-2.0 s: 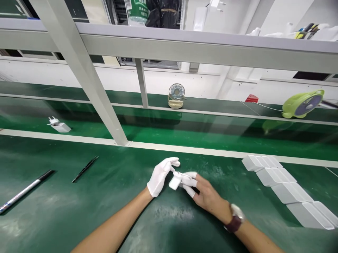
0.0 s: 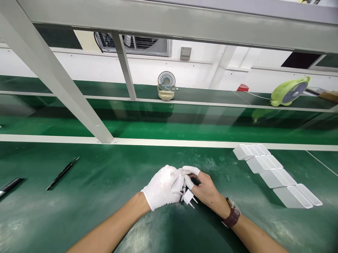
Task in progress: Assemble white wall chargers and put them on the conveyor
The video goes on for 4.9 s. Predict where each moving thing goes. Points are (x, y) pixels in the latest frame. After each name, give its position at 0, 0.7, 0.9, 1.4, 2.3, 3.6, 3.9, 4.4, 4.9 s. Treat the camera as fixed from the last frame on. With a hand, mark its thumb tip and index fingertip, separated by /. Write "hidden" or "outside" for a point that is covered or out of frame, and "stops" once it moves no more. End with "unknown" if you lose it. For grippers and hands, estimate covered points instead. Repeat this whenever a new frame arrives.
left hand: (178, 188)/(182, 187) (179, 188)/(185, 186) (178, 188)/(188, 180) (179, 187)/(180, 188) (178, 187)/(180, 185) (179, 188)/(178, 187) stops
right hand: (187, 177)/(183, 168) (186, 176)/(184, 167) (187, 176)/(184, 167) (188, 177)/(185, 168) (193, 179)/(185, 173) (192, 180)/(184, 172) (194, 177)/(184, 172) (196, 177)/(186, 172) (193, 181)/(180, 176)

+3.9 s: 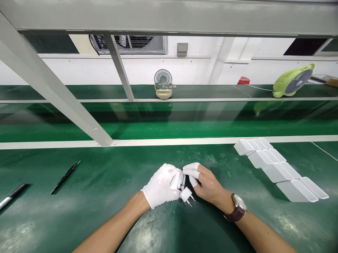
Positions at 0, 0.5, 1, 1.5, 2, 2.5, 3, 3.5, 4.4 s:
white wall charger with two-pin plug: (180, 184) (177, 184) (174, 186) (173, 184) (173, 180) (177, 171) (176, 174) (176, 172) (135, 131)
right hand: (193, 176)/(182, 172) (194, 176)/(184, 172) (192, 180)/(179, 176) (192, 178)/(179, 172) (186, 184)/(178, 170) (186, 171)/(181, 165) (186, 168)/(179, 169) (187, 170)/(183, 163) (181, 190)/(170, 186)

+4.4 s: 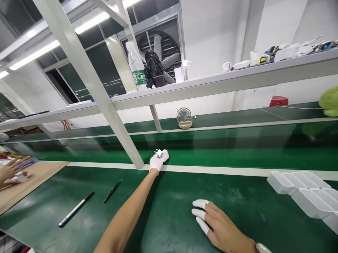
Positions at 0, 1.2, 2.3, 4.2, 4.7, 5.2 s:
white wall charger with two-pin plug: (163, 155) (123, 138) stops
empty white charger shell: (277, 182) (284, 169) (189, 183) (187, 191) (184, 188) (185, 188)
left hand: (166, 154)/(164, 155) (299, 196)/(301, 188) (189, 186)/(189, 172) (189, 207)/(189, 176) (178, 183)/(187, 175) (179, 177)/(188, 174)
right hand: (202, 220)/(191, 211) (198, 215)/(199, 211) (200, 221)/(194, 215) (200, 225)/(192, 217) unknown

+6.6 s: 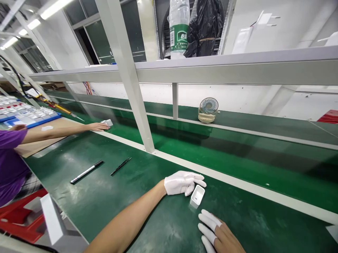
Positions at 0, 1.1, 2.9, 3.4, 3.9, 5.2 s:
empty white charger shell: (197, 196) (197, 196) (200, 191) (199, 194) (200, 191) (194, 179)
left hand: (194, 181)/(204, 178) (194, 181)/(204, 180) (201, 209)/(207, 181) (203, 214)/(207, 185) (205, 208)/(205, 179) (197, 185)/(198, 170)

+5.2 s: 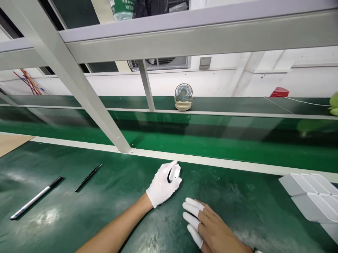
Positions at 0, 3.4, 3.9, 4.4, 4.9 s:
empty white charger shell: (174, 173) (169, 193) (174, 178) stops
left hand: (178, 179)/(177, 162) (141, 188)/(143, 176) (171, 174)/(169, 156) (178, 189)/(175, 163) (179, 185)/(177, 168)
right hand: (192, 225)/(184, 217) (203, 193)/(195, 183) (204, 193)/(196, 182) stops

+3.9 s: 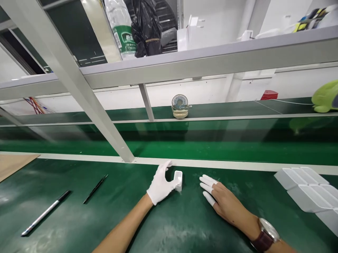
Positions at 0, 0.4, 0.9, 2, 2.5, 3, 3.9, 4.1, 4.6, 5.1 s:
left hand: (175, 177)/(172, 161) (182, 191)/(178, 167) (183, 187)/(180, 171) (180, 185)/(182, 168) (178, 187)/(180, 171) (175, 188)/(176, 169) (194, 211)/(187, 213) (196, 213)/(187, 215) (199, 213)/(195, 214) (192, 206)/(190, 206)
right hand: (207, 193)/(198, 183) (209, 196)/(199, 184) (209, 195)/(200, 183) (208, 194)/(199, 183) (208, 195)/(199, 183) (208, 195)/(198, 184) (214, 198)/(199, 186) (210, 195)/(198, 185) (210, 198)/(199, 186) (208, 199)/(200, 184)

